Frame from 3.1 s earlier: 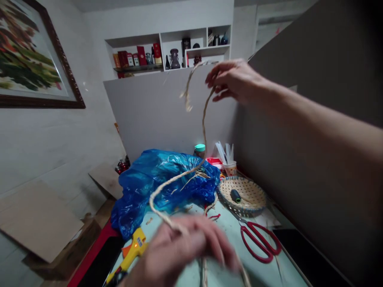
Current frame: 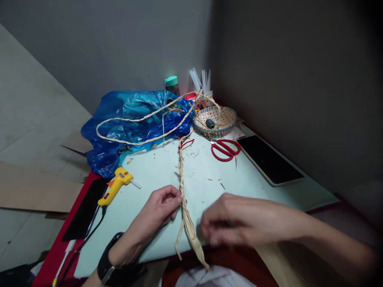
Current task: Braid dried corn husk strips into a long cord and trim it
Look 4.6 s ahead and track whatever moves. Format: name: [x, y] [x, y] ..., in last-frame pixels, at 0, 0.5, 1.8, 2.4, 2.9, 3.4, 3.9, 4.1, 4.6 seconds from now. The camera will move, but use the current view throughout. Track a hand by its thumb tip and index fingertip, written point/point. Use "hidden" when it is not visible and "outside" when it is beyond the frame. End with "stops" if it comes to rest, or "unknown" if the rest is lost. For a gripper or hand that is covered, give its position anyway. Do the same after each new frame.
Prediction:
short thick corn husk braid: [182, 185] [188, 183] [188, 188] [193, 190] [190, 191] [185, 196] [185, 196] [186, 194] [189, 198]
left hand: [186, 196]/[182, 202] [189, 200]/[189, 198] [199, 239]/[207, 224] [203, 213]/[202, 219] [200, 215]/[195, 227] [193, 216]/[194, 220] [193, 221]/[190, 221] [188, 226]/[191, 238] [192, 234]/[197, 238]
right hand: [214, 240]/[212, 248] [192, 215]/[193, 220] [196, 213]/[197, 219] [201, 214]/[199, 220] [206, 218]/[209, 228] [199, 226]/[194, 222] [194, 216]/[193, 229] [193, 217]/[196, 229] [196, 216]/[197, 227]

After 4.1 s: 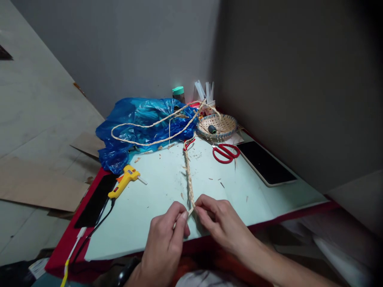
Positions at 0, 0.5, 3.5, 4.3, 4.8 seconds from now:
short thick corn husk braid: [190, 183] [191, 184] [188, 169] [187, 166] [177, 166]
left hand: [190, 215]/[192, 226] [194, 220]/[197, 225] [203, 199]/[212, 188] [201, 189]/[201, 202] [196, 181]/[199, 189]

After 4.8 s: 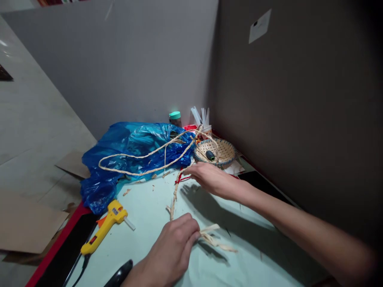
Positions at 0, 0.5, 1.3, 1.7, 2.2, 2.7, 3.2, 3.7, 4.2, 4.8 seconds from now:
short thick corn husk braid: [173, 207] [182, 190] [185, 185] [187, 183] [189, 183] [162, 180] [185, 185] [189, 192] [184, 175] [184, 171]
red string tie: [183, 179] [179, 178] [183, 169] [182, 170] [182, 172] [179, 176] [187, 179] [189, 177] [187, 180] [189, 175]
left hand: [196, 231]/[201, 244] [176, 189]/[178, 196] [181, 184]/[185, 189] [181, 183]/[186, 187] [183, 183]/[187, 187] [181, 182]/[188, 185] [181, 183]/[186, 189] [185, 191]/[187, 198] [180, 180]/[182, 186] [179, 179]/[181, 184]
right hand: [197, 178]/[188, 181] [182, 178]/[184, 180] [189, 168]/[189, 167] [188, 173]/[185, 176] [187, 167]/[186, 171] [188, 186]/[188, 187] [202, 182]/[202, 186] [201, 174]/[200, 179] [197, 184]/[196, 188] [192, 167]/[195, 171]

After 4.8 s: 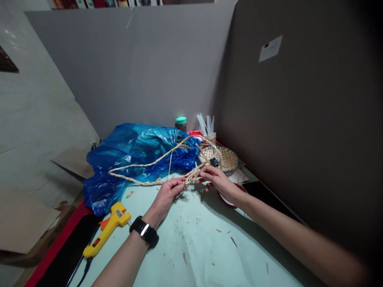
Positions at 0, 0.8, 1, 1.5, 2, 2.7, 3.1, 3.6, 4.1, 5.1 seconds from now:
short thick corn husk braid: [190, 177] [199, 203] [188, 179] [196, 198] [185, 181] [200, 212] [178, 203] [173, 177] [181, 183] [188, 184]
red string tie: [196, 182] [190, 185] [190, 185] hidden hidden hidden hidden [201, 168] stops
left hand: [185, 185]/[186, 190] [187, 181]/[186, 187] [187, 180]/[186, 186] [180, 173]/[181, 180] [177, 175]/[179, 181] [190, 204]/[204, 209] [176, 218]/[190, 226] [174, 209]/[183, 215] [186, 216]/[175, 189] [187, 209]/[188, 212]
right hand: [198, 174]/[201, 177] [192, 176]/[196, 180] [194, 178]/[197, 183] [207, 174]/[203, 177] [194, 169]/[195, 173] [191, 191]/[184, 183] [212, 160]/[215, 171] [183, 131]/[186, 130] [185, 204]/[179, 210] [189, 203]/[181, 206]

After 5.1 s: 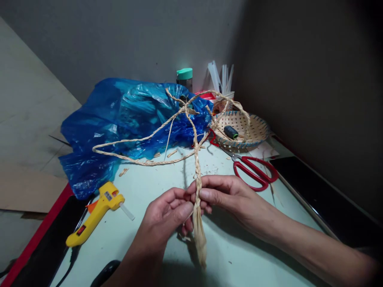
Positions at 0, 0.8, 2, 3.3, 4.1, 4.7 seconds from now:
short thick corn husk braid: [197, 163] [189, 166] [166, 156] [164, 177] [163, 179] [157, 177]
left hand: [196, 200]/[197, 200] [195, 204]/[191, 202] [232, 183]/[231, 201] [204, 180]/[207, 185] [213, 189]/[212, 191] [210, 184]/[205, 180]
right hand: [199, 193]/[187, 195] [193, 203]/[189, 196] [238, 180]/[229, 172] [215, 174]/[218, 182] [215, 168]/[207, 184] [212, 175]/[217, 183]

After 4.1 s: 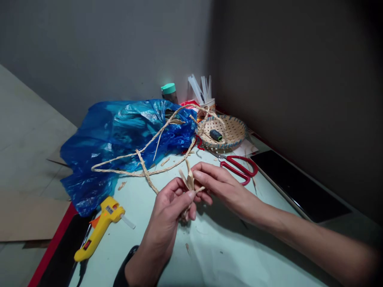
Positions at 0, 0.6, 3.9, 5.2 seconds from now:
short thick corn husk braid: [154, 187] [148, 186] [147, 196] [182, 243]
left hand: [197, 190]/[197, 192] [193, 186]/[189, 183] [196, 210]/[196, 214] [156, 173]/[167, 178]

